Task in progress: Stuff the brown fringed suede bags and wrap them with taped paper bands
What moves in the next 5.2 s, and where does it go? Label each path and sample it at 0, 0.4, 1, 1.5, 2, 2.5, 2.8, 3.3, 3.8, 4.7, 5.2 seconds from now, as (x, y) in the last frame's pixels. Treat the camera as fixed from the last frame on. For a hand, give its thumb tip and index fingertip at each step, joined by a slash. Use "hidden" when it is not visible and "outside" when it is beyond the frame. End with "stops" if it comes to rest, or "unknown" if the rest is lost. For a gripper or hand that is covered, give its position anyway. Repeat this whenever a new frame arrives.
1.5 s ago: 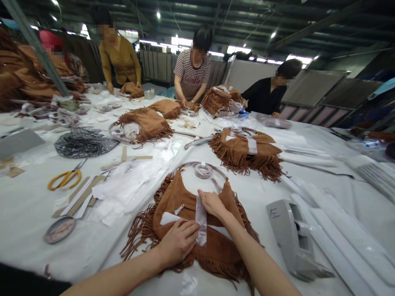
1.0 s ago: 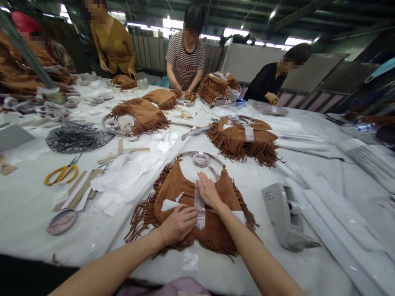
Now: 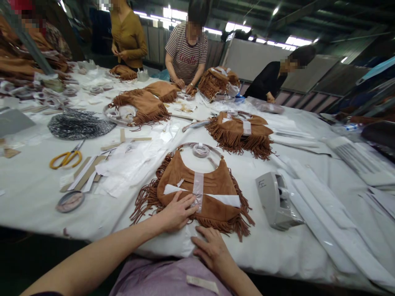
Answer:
piece of clear tape: hidden hidden hidden hidden hidden hidden hidden (297, 203) (299, 215) (301, 241) (224, 200)
left hand: (191, 218)/(200, 206) (194, 218)/(200, 207) (193, 216)/(200, 207) (193, 216)/(200, 207) (198, 207)/(197, 204) (196, 200)/(199, 198) (201, 212)/(205, 200) (205, 230)/(209, 205) (203, 227)/(208, 207) (203, 228)/(206, 206) (201, 225)/(205, 202)
right hand: (197, 247)/(193, 237) (203, 240)/(195, 234) (202, 244)/(192, 239) (203, 236)/(194, 230) (203, 192)/(200, 196) (202, 188)/(203, 193) (203, 188)/(204, 193) (292, 196)/(286, 197) (302, 210)/(297, 218) (305, 245)/(302, 254) (226, 198)/(226, 204)

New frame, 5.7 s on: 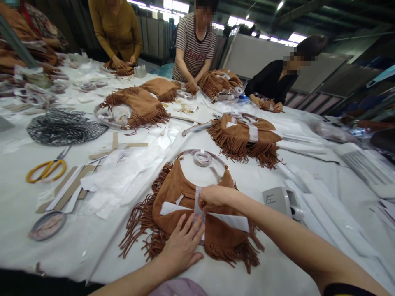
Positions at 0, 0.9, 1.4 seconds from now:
piece of clear tape: (202, 210) (198, 207) (199, 197)
right hand: (207, 211)/(204, 213) (202, 206)/(199, 204) (199, 191)/(200, 187)

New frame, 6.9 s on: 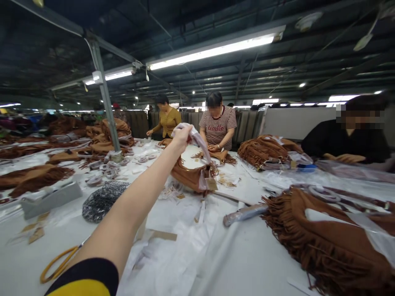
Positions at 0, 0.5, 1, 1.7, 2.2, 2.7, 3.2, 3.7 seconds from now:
brown fringed suede bag with hang tag: (190, 173) hidden hidden hidden outside outside outside hidden

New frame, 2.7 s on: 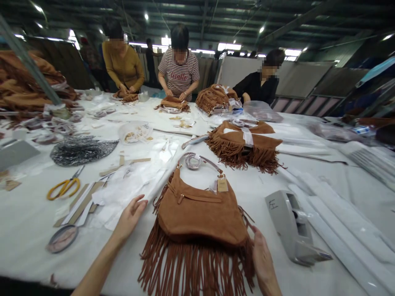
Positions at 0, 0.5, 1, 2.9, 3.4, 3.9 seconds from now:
translucent paper band: hidden hidden hidden (142, 197) (131, 208) (128, 219)
left hand: (145, 203)/(145, 195) (164, 241)/(156, 220) (157, 253)/(164, 236) (134, 211)/(134, 216) (127, 218)/(133, 214) (127, 219)/(113, 205)
right hand: (256, 231)/(252, 223) (235, 245)/(248, 230) (247, 265)/(243, 245) unknown

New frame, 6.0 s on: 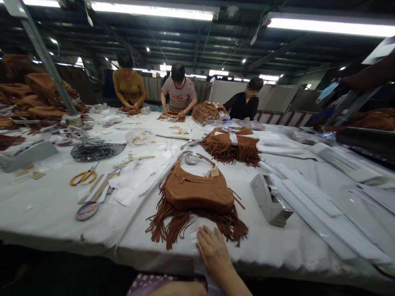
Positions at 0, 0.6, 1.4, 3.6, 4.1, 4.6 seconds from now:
translucent paper band: (199, 243) (209, 238) (207, 229) hidden (204, 220) (199, 228)
left hand: outside (188, 231)/(190, 230) (186, 216)/(182, 207) unknown
right hand: (201, 242)/(196, 233) (214, 246)/(208, 235) (208, 243)/(203, 231) unknown

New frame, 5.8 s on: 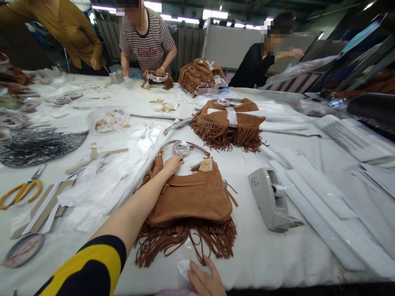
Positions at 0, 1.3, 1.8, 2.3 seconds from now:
brown fringed suede bag with hang tag: (190, 197) (185, 197) (177, 194) (178, 197)
left hand: (183, 162)/(184, 162) (147, 242)/(153, 242) (211, 215)/(208, 213) (211, 200)/(215, 193)
right hand: (195, 285)/(189, 273) (224, 245)/(217, 239) (234, 202)/(229, 211) (223, 194)/(226, 208)

